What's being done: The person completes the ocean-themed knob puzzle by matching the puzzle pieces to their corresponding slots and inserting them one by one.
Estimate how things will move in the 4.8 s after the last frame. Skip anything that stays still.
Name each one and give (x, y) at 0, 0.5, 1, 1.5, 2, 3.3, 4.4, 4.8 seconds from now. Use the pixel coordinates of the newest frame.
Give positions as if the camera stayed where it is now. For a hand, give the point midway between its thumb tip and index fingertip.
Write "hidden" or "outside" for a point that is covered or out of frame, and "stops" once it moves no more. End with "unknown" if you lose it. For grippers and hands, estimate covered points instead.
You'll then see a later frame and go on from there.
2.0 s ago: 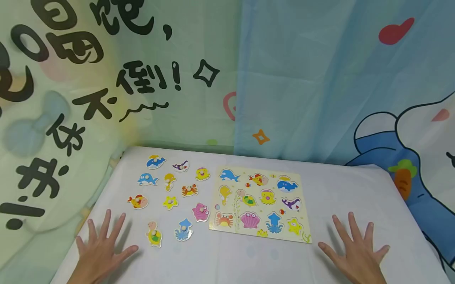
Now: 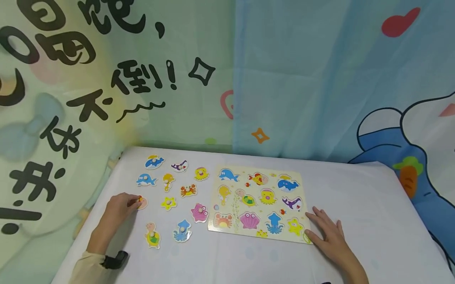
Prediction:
orange and pink striped fish puzzle piece: (140, 203) (140, 203) (142, 197) (150, 196) (163, 193) (193, 187) (233, 183) (245, 182)
left hand: (153, 201) (152, 200) (154, 196) (162, 194) (174, 191) (203, 185) (241, 181) (250, 180)

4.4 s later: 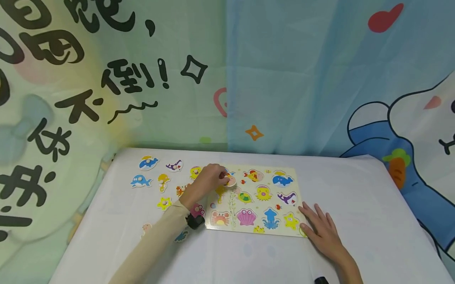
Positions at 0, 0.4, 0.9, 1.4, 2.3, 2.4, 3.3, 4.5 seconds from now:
orange and pink striped fish puzzle piece: (229, 181) (240, 180) (253, 176) (257, 177) (258, 177) (258, 177) (253, 176) (253, 176)
left hand: (237, 178) (245, 178) (257, 177) (263, 175) (265, 174) (265, 174) (279, 190) (216, 263)

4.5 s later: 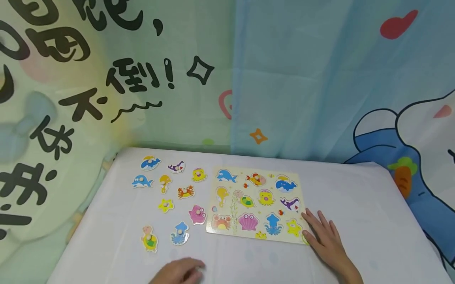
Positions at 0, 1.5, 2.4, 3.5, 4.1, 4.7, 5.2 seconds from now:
pink shell puzzle piece: (198, 215) (200, 215) (238, 221) (252, 223) (251, 223) stops
left hand: (218, 269) (211, 211) (241, 218) (261, 219) (262, 215) (259, 224) (242, 225)

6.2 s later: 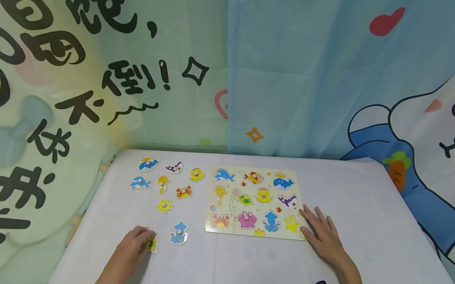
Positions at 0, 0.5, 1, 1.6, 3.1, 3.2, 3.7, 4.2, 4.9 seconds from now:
green and yellow turtle puzzle piece: (151, 242) (150, 242) (150, 242) (150, 242) (198, 223) (203, 221) (223, 210) (243, 201) (246, 200)
left hand: (166, 236) (163, 235) (163, 235) (163, 235) (206, 217) (210, 215) (231, 206) (247, 197) (254, 196)

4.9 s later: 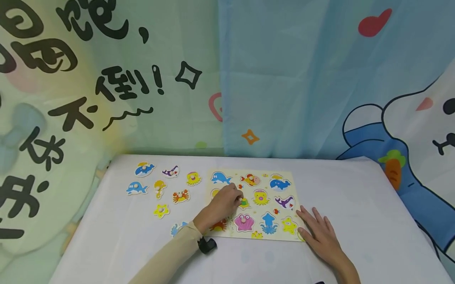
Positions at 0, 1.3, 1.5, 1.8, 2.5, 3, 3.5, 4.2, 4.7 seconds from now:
blue squid puzzle piece: (178, 229) (178, 229) (178, 229) (178, 229) (178, 229) (178, 229) (182, 230) (182, 231) (199, 237)
left hand: (251, 198) (252, 198) (252, 198) (252, 198) (226, 197) (229, 230) (194, 227) (195, 228) (212, 231)

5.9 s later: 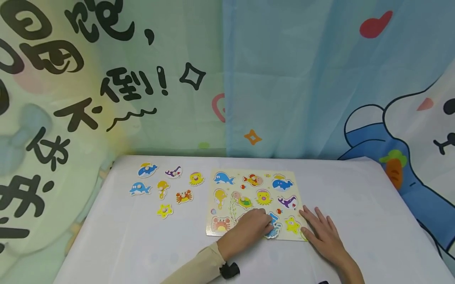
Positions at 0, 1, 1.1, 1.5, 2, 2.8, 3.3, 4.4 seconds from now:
left hand: (278, 223) (283, 221) (283, 222) (283, 224) (280, 218) (170, 184) (154, 186) (154, 185)

